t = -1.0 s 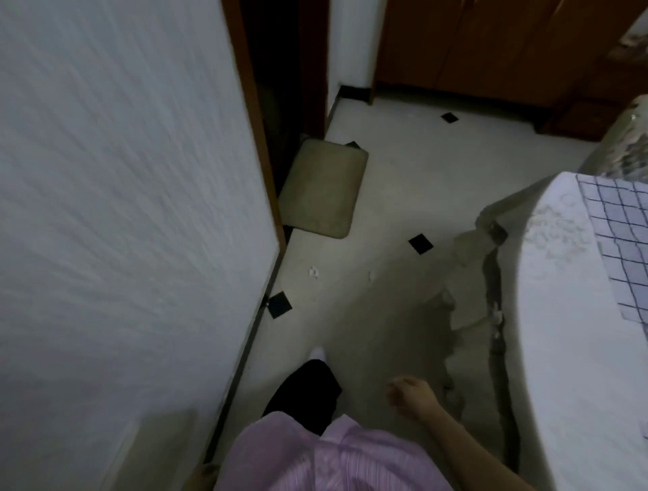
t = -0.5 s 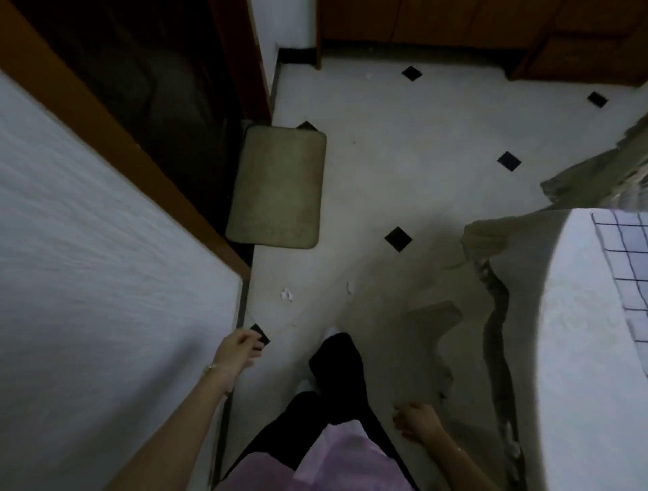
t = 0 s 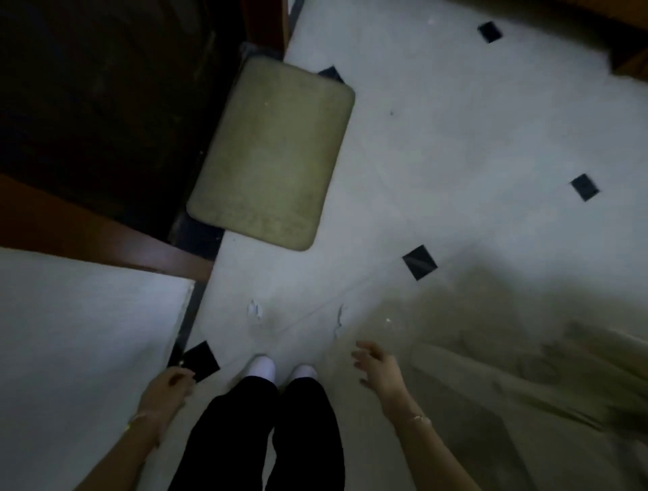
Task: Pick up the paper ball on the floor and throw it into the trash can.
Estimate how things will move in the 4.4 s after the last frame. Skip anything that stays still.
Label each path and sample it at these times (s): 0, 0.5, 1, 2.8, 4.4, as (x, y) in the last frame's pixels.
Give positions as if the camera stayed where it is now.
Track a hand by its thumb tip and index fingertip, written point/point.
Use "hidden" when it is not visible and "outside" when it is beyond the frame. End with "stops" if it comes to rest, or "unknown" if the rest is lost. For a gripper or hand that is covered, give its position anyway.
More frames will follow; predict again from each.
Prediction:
crumpled white paper ball: (255, 309) (257, 309) (254, 312) (324, 394) hidden
narrow crumpled white paper wad: (342, 317) (340, 314) (334, 329) outside hidden
left hand: (190, 379)/(196, 382) (257, 319)/(254, 298) (255, 314)/(256, 315) (319, 400)/(308, 391) unknown
right hand: (358, 355)/(351, 347) (329, 329)/(341, 310) (338, 328)/(338, 329) outside unknown

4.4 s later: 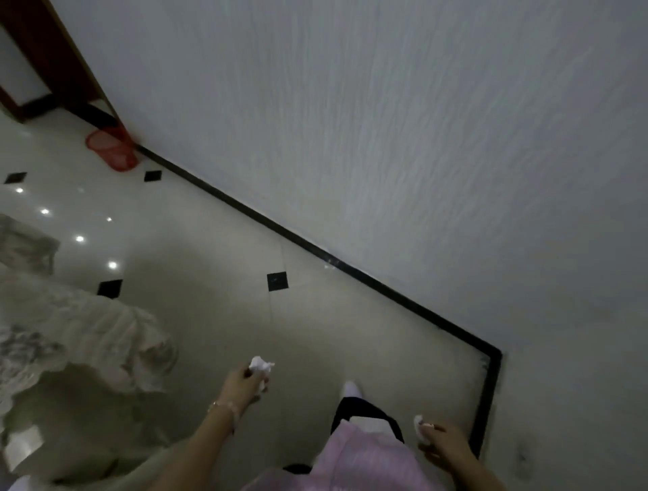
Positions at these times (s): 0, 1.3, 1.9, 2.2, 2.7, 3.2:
crumpled white paper ball: (260, 368) (93, 166) (46, 146) (33, 112) (15, 69) (69, 99)
narrow crumpled white paper wad: (420, 428) (203, 151) (103, 80) (93, 74) (80, 70) (85, 97)
left hand: (271, 364)/(270, 375) (100, 166)/(100, 162) (56, 142)/(58, 147) unknown
right hand: (419, 431)/(418, 437) (205, 152)/(205, 153) (104, 83)/(102, 80) (90, 75)/(92, 78) (79, 69)/(80, 74) (83, 91)/(96, 99)

